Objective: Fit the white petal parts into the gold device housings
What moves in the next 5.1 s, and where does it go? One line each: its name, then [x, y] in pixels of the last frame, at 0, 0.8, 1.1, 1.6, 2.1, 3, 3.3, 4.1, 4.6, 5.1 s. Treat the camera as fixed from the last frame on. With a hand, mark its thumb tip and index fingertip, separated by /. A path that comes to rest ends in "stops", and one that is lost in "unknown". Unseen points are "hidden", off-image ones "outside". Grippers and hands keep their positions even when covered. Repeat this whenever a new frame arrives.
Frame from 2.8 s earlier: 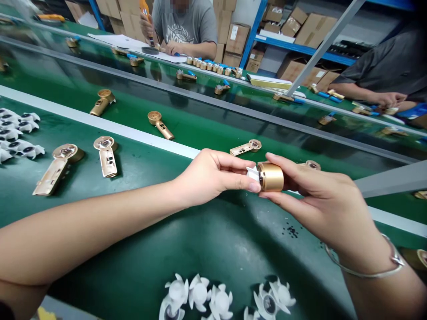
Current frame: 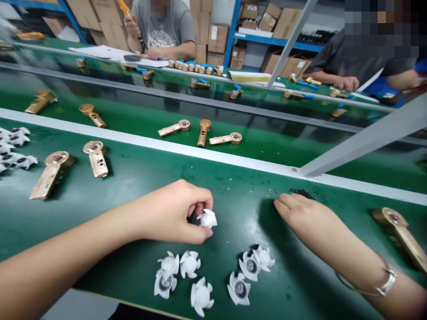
white petal part: [207, 219] [189, 183] [164, 153] [116, 121] [151, 147] [157, 156] [166, 164] hidden hidden hidden
white petal part: [189, 263] [189, 263] [189, 263] [189, 263] [189, 263] [189, 263] [189, 263] [189, 263] [189, 263] [208, 232]
gold device housing: [175, 128] [175, 128] [175, 128] [134, 122] [182, 152] [181, 161] [182, 164] [130, 114] stops
gold device housing: [226, 139] [226, 139] [226, 139] [226, 139] [226, 139] [226, 139] [226, 139] [146, 120] [109, 179] [109, 179]
left hand: [207, 232]/[204, 222] [205, 208]/[204, 178] [181, 167]/[177, 150] [133, 129]/[136, 120] [169, 165]/[168, 133] [175, 174]/[175, 143] [183, 181]/[185, 154] [152, 127]/[146, 128] [171, 244]/[189, 214] [208, 240]/[222, 233]
right hand: [293, 210]/[285, 217] [216, 186]/[211, 189] [198, 160]/[184, 148] [141, 128]/[142, 117] [190, 170]/[189, 136] [195, 176]/[185, 142] [201, 180]/[177, 151] [244, 129]/[252, 135] [277, 204]/[272, 207] unknown

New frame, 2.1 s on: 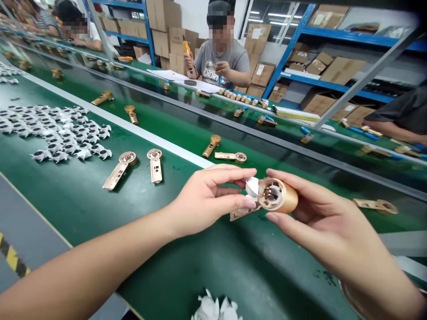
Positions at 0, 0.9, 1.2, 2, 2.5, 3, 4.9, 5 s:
white petal part: [252, 188] [253, 197] [252, 205] hidden hidden hidden hidden hidden
white petal part: [228, 311] [228, 311] [228, 311] [228, 311] [228, 311] [261, 285] [279, 210] [283, 217]
gold device housing: [272, 197] [265, 205] [269, 208] [224, 147] stops
gold device housing: [231, 156] [231, 156] [231, 156] [205, 140] [165, 186] stops
gold device housing: [376, 205] [376, 205] [376, 205] [376, 205] [376, 205] [376, 205] hidden [311, 235]
left hand: [257, 207]/[261, 175] [257, 215]/[262, 185] [260, 224]/[262, 195] [211, 149]/[202, 147] [225, 286]/[244, 255] [266, 298]/[279, 294] [304, 247]/[272, 194] [309, 255]/[280, 202]
right hand: [266, 213]/[267, 176] [269, 220]/[262, 182] [272, 226]/[258, 191] [306, 174]/[308, 180] [342, 278]/[331, 277] unknown

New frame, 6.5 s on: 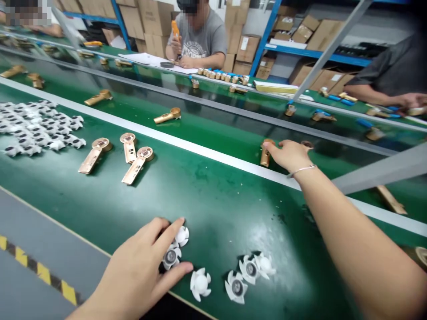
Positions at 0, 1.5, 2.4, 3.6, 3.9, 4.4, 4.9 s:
white petal part: [171, 257] [246, 199] [235, 178] [231, 178] [225, 176] [241, 139] hidden
white petal part: [181, 235] [181, 235] [181, 235] [181, 235] [181, 235] [181, 235] [220, 214]
gold device housing: [266, 153] [192, 126] stops
gold device housing: [306, 146] [306, 146] [267, 142] [237, 173] [229, 175] [243, 137] [182, 125]
left hand: [183, 259]/[181, 223] [268, 221]/[249, 200] [242, 183]/[236, 171] [241, 187]/[231, 174] [238, 187]/[227, 174] [230, 244]/[234, 205] [222, 224]/[221, 216]
right hand: [264, 143]/[274, 152] [256, 195]/[256, 203] [259, 142]/[264, 144] [250, 197]/[243, 173] [252, 204]/[244, 175] [243, 139]/[253, 136] [295, 226]/[292, 225]

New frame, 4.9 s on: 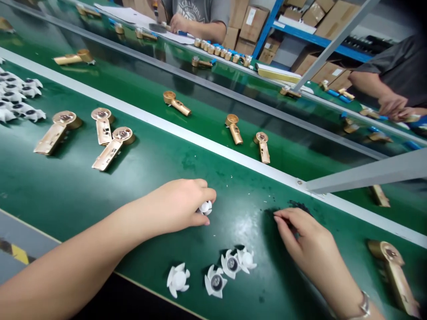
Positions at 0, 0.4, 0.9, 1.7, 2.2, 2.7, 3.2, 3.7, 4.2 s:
white petal part: [206, 207] [206, 206] [229, 196] [213, 167] [204, 155] [208, 162] [246, 135] hidden hidden
white petal part: [177, 279] [177, 279] [177, 279] [177, 279] [177, 279] [177, 279] [177, 279] [184, 260] [240, 205]
gold device housing: [263, 146] [263, 146] [263, 146] [225, 130] [215, 155] [206, 169] [249, 134] [254, 136] [254, 136]
left hand: [206, 219]/[206, 210] [210, 218]/[208, 207] [241, 222]/[233, 190] [228, 182]/[217, 165] [218, 169]/[210, 153] [219, 178]/[217, 157] [214, 238]/[217, 181] [181, 270]/[197, 251] [244, 222]/[246, 201]
right hand: [280, 221]/[277, 220] [273, 225]/[273, 221] [247, 201]/[243, 203] [227, 135]/[241, 123] [228, 173]/[230, 177] [229, 185]/[234, 190] [248, 143]/[256, 146] [287, 194]/[283, 193] [277, 201]/[279, 210]

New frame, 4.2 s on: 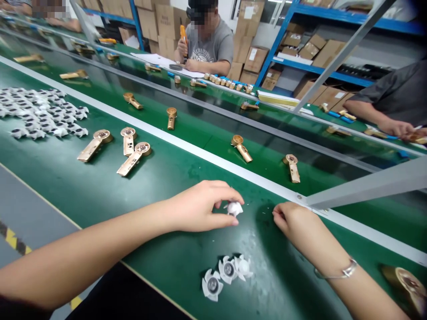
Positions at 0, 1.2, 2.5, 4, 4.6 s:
white petal part: [234, 209] [223, 184] [211, 165] hidden hidden
white petal part: [242, 267] [242, 267] [242, 267] hidden [226, 232]
gold device housing: [292, 167] [292, 167] [232, 170] [233, 138] [233, 138]
left hand: [237, 224]/[241, 206] [228, 194]/[232, 175] [216, 175]/[216, 159] [244, 308]/[253, 279] [232, 238]/[224, 230]
right hand: [275, 213]/[278, 222] [236, 186]/[235, 191] [232, 187]/[240, 196] [272, 178]/[273, 181] [272, 209]/[271, 214]

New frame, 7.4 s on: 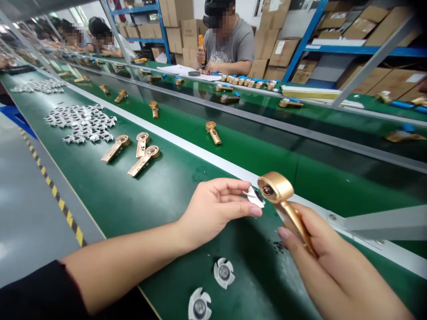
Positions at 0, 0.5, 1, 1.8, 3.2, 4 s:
white petal part: [255, 197] [251, 197] [245, 198] hidden hidden hidden
white petal part: [223, 272] [223, 272] [223, 272] [229, 265] [239, 220] [249, 226]
gold device housing: [283, 203] [260, 204] [251, 205] [275, 160] [251, 153] [251, 153]
left hand: [265, 213]/[252, 189] [260, 212]/[255, 189] [256, 215]/[253, 192] [229, 295]/[239, 269] [242, 229]/[242, 214] [252, 231]/[253, 227]
right hand: [282, 233]/[271, 209] [280, 231]/[265, 210] [274, 233]/[266, 220] [289, 173]/[294, 175] [289, 241]/[288, 245] [274, 238]/[273, 243]

